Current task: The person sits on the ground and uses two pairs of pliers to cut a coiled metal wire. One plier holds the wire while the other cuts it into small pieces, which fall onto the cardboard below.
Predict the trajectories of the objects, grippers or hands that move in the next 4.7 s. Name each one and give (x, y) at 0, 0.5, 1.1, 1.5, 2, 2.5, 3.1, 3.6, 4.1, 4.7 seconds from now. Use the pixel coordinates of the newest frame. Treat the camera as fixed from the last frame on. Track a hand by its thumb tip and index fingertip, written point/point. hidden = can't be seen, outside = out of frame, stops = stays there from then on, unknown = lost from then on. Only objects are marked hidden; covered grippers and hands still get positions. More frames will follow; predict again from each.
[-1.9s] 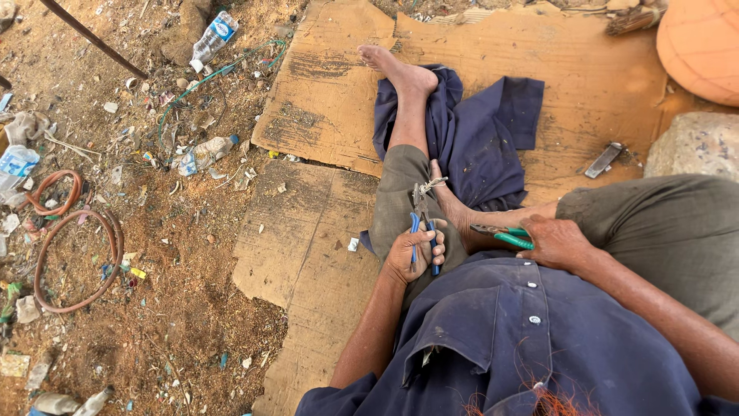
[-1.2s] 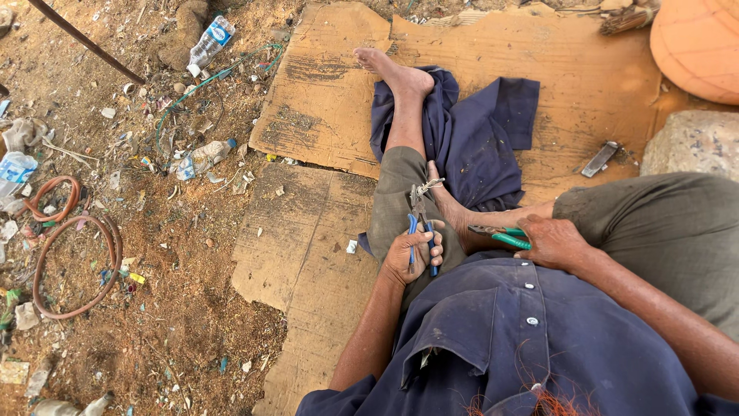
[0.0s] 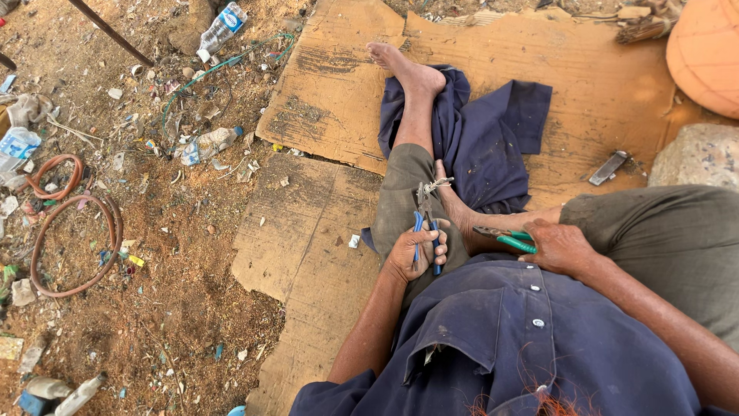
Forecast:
blue-handled pliers: (425, 221) (427, 219) (432, 222) (433, 229) (446, 237) (457, 252) (489, 230) (481, 220) (490, 225) (495, 220)
green-handled pliers: (509, 238) (506, 224) (530, 217) (532, 236) (537, 258) (555, 272) (563, 263) (561, 241) (573, 208) (577, 209)
metal piece with coiled wire: (434, 185) (441, 185) (461, 205) (465, 226) (481, 240) (501, 249) (525, 208) (489, 180) (500, 182) (510, 182)
left hand: (434, 232)/(445, 223) (440, 240)/(446, 225) (445, 245)/(448, 217) (449, 239)/(450, 208) (455, 248)/(467, 217) (465, 265)/(475, 233) (497, 254)/(506, 242) (479, 229)/(509, 236) (478, 229)/(514, 249) (482, 225)/(514, 249)
right hand: (521, 261)/(531, 234) (512, 249)/(525, 224) (531, 249)/(533, 232) (534, 270)/(538, 249) (550, 294)/(540, 259) (565, 301)/(561, 284) (562, 297)/(570, 309) (563, 273)/(562, 251) (599, 233)/(593, 210) (594, 240)/(592, 215)

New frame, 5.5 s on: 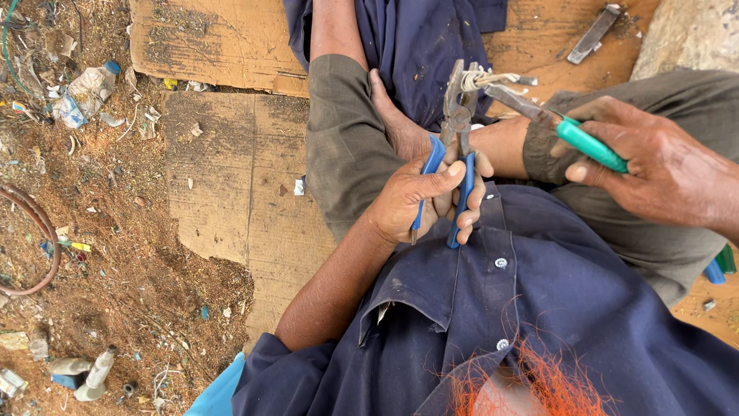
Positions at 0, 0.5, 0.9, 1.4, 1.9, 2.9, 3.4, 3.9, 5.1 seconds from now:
blue-handled pliers: (454, 148) (443, 146) (440, 144) (406, 116) (418, 139) (433, 131) (434, 128) (431, 123) (433, 106)
green-handled pliers: (559, 125) (551, 132) (536, 138) (547, 122) (510, 84) (499, 86) (497, 85) (496, 82) (495, 108)
metal piece with coiled wire: (483, 80) (483, 89) (474, 92) (423, 48) (425, 58) (433, 51) (432, 52) (433, 51) (450, 49)
left hand: (458, 166)/(484, 169) (453, 173)/(469, 166) (455, 178)/(457, 166) (432, 139)/(437, 124) (435, 161)/(451, 151) (457, 148)/(469, 138) (463, 143)/(469, 133) (462, 139)/(467, 134) (456, 131)/(453, 127)
right hand: (569, 178)/(563, 151) (560, 177)/(567, 153) (544, 181)/(550, 163) (540, 176)/(550, 142) (535, 125)/(535, 88) (505, 136)/(509, 89) (503, 132)/(513, 91) (511, 132)/(519, 91) (506, 156)/(523, 131)

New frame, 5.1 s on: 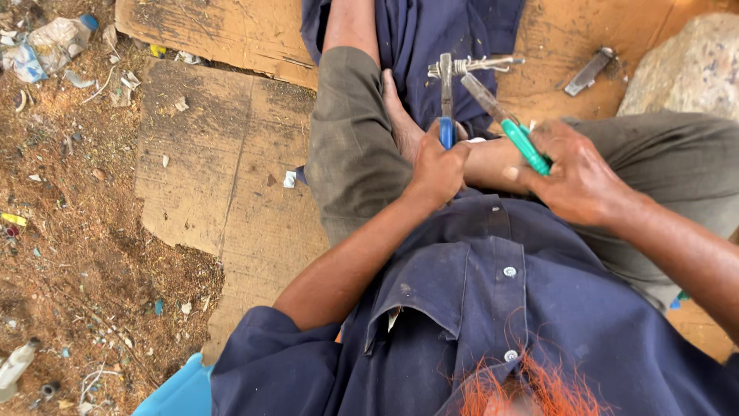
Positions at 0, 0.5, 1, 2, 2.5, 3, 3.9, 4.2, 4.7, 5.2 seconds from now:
blue-handled pliers: (446, 116) (428, 121) (420, 143) (415, 166) (414, 184) (426, 156) (414, 114) (411, 132) (417, 143) (421, 155)
green-handled pliers: (508, 125) (524, 152) (554, 129) (550, 147) (545, 166) (542, 173) (543, 144) (543, 118) (531, 116) (539, 130)
metal piece with coiled wire: (471, 65) (453, 81) (456, 110) (459, 148) (461, 174) (473, 130) (452, 81) (451, 104) (457, 114) (459, 120)
left hand: (465, 143)/(462, 139) (427, 140)/(421, 107) (423, 178)/(423, 164) (402, 208)/(403, 191) (393, 226)/(399, 210) (421, 206)/(425, 188) (413, 152)/(410, 125) (401, 179)/(402, 144) (409, 189)/(408, 168) (420, 201)/(421, 175)
right hand: (513, 171)/(530, 150) (555, 167)/(528, 177) (566, 175)/(574, 138) (599, 164)/(579, 135) (594, 171)/(617, 155) (553, 211)/(552, 204) (548, 196)/(554, 156) (585, 156)/(571, 113) (581, 141)/(580, 116) (553, 169)/(572, 164)

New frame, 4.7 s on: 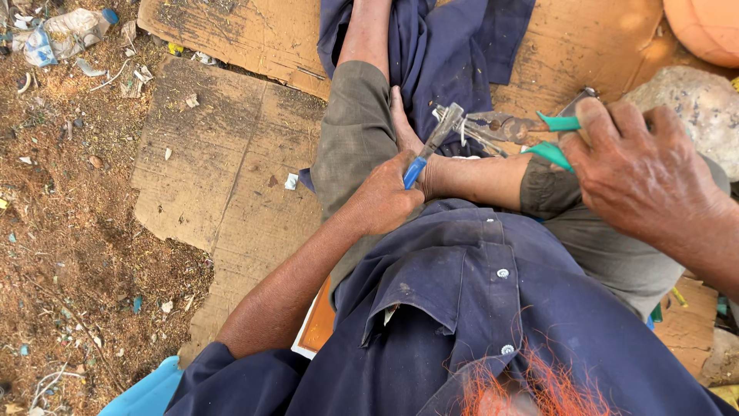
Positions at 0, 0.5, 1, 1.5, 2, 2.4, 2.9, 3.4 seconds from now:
blue-handled pliers: (426, 154) (430, 164) (433, 128) (428, 122) (445, 149) (448, 155) stops
green-handled pliers: (538, 135) (539, 152) (510, 199) (552, 150) (554, 137) (549, 141) (546, 144) (542, 143)
metal piece with coiled wire: (466, 129) (469, 135) (479, 111) (466, 94) (480, 123) (482, 136) stops
left hand: (415, 197)/(415, 178) (427, 209)/(427, 184) (436, 135)/(441, 98) (423, 163)/(421, 140) (435, 193)/(431, 175) (436, 200)/(425, 202) (441, 200)/(423, 211) (449, 202)/(441, 204)
right hand: (583, 161)/(583, 138) (551, 188)/(567, 185) (551, 224)/(533, 256) (555, 199)/(567, 163) (594, 165)/(590, 135) (593, 161)/(603, 141) (588, 161)/(605, 146) (584, 158)/(604, 149)

